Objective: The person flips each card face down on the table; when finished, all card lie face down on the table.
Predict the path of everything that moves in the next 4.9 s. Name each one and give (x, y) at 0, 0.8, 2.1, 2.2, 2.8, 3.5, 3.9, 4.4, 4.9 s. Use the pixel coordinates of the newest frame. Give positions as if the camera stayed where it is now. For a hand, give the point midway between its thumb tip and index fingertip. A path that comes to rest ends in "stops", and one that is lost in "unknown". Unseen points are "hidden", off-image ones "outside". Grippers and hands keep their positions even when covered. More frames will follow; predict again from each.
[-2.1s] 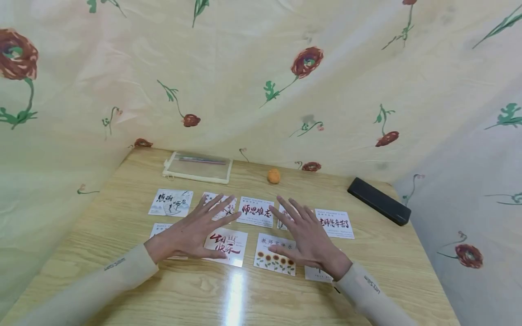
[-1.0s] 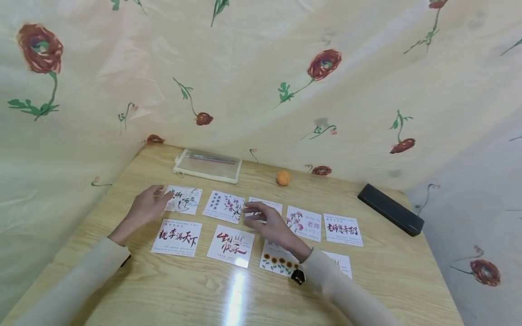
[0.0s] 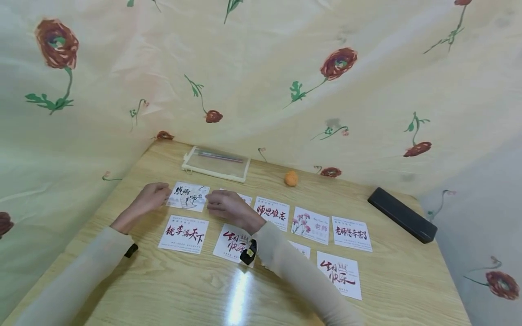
white card with black calligraphy: (188, 197) (191, 196) (196, 185) (198, 183) (192, 188) (190, 193) stops
left hand: (178, 186) (180, 187) (204, 186) (205, 186) (190, 175) (183, 186) (181, 183) (179, 183) (194, 177)
right hand: (217, 197) (217, 195) (209, 190) (207, 191) (211, 191) (218, 191) (220, 191) (221, 193) (235, 189)

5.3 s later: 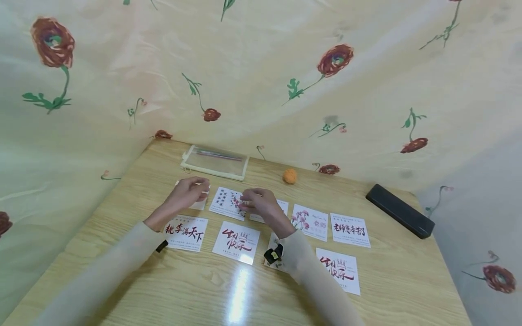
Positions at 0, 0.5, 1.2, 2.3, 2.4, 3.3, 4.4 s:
white card with red blossom branches: (228, 203) (228, 203) (228, 203) (232, 200) (232, 200) (239, 191) (233, 192)
left hand: (216, 181) (228, 185) (229, 188) (229, 193) (229, 194) (245, 195) (224, 189)
right hand: (252, 192) (261, 198) (259, 200) (257, 198) (259, 196) (247, 196) (259, 195)

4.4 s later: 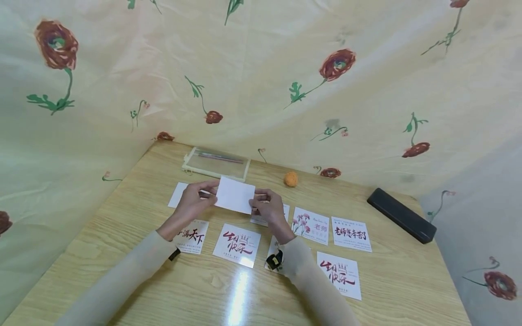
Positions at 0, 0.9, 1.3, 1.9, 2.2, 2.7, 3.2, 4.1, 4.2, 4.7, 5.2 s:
left hand: (226, 191) (227, 201) (228, 200) (243, 197) (254, 198) (265, 203) (267, 205) (270, 208) (270, 209) (272, 211) (277, 210)
right hand: (260, 197) (259, 200) (259, 200) (276, 199) (287, 202) (297, 210) (300, 212) (301, 211) (301, 210) (300, 208) (301, 204)

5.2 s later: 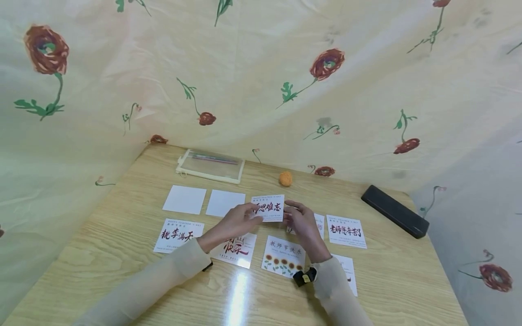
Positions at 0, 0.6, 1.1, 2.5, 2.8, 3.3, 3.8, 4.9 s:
white card with red calligraphy 师恩难忘: (268, 208) (271, 199) (269, 197) (266, 209) stops
left hand: (270, 212) (279, 204) (267, 195) (262, 206) (264, 205) (283, 203) (299, 206) (307, 212)
right hand: (295, 204) (280, 203) (285, 202) (294, 206) (296, 207) (316, 207) (334, 216) (338, 224)

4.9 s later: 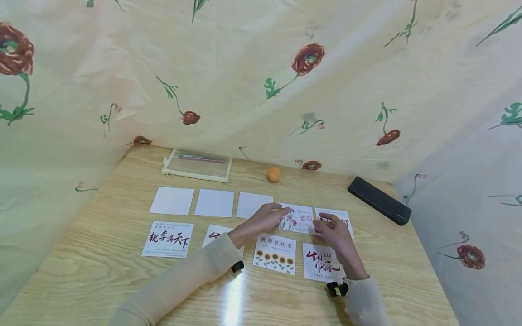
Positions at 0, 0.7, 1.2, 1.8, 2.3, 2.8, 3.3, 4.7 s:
left hand: (295, 207) (295, 209) (299, 212) (302, 207) (291, 202) (289, 205) (292, 205) (318, 212)
right hand: (326, 217) (327, 217) (330, 208) (305, 211) (312, 210) (318, 208) (323, 207) (346, 211)

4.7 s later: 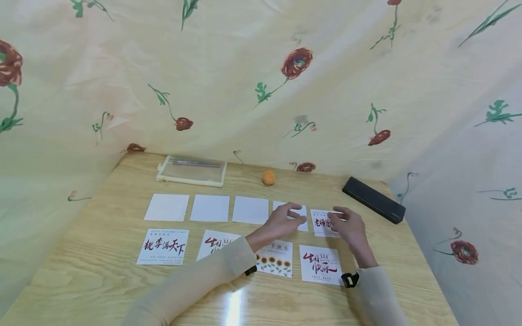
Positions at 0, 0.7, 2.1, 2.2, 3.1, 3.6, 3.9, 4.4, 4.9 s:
left hand: (312, 213) (329, 219) (331, 221) (332, 222) (336, 211) (326, 210) (321, 213) (329, 216) (331, 217)
right hand: (340, 211) (358, 219) (362, 218) (364, 216) (339, 215) (343, 218) (349, 218) (355, 217) (355, 217)

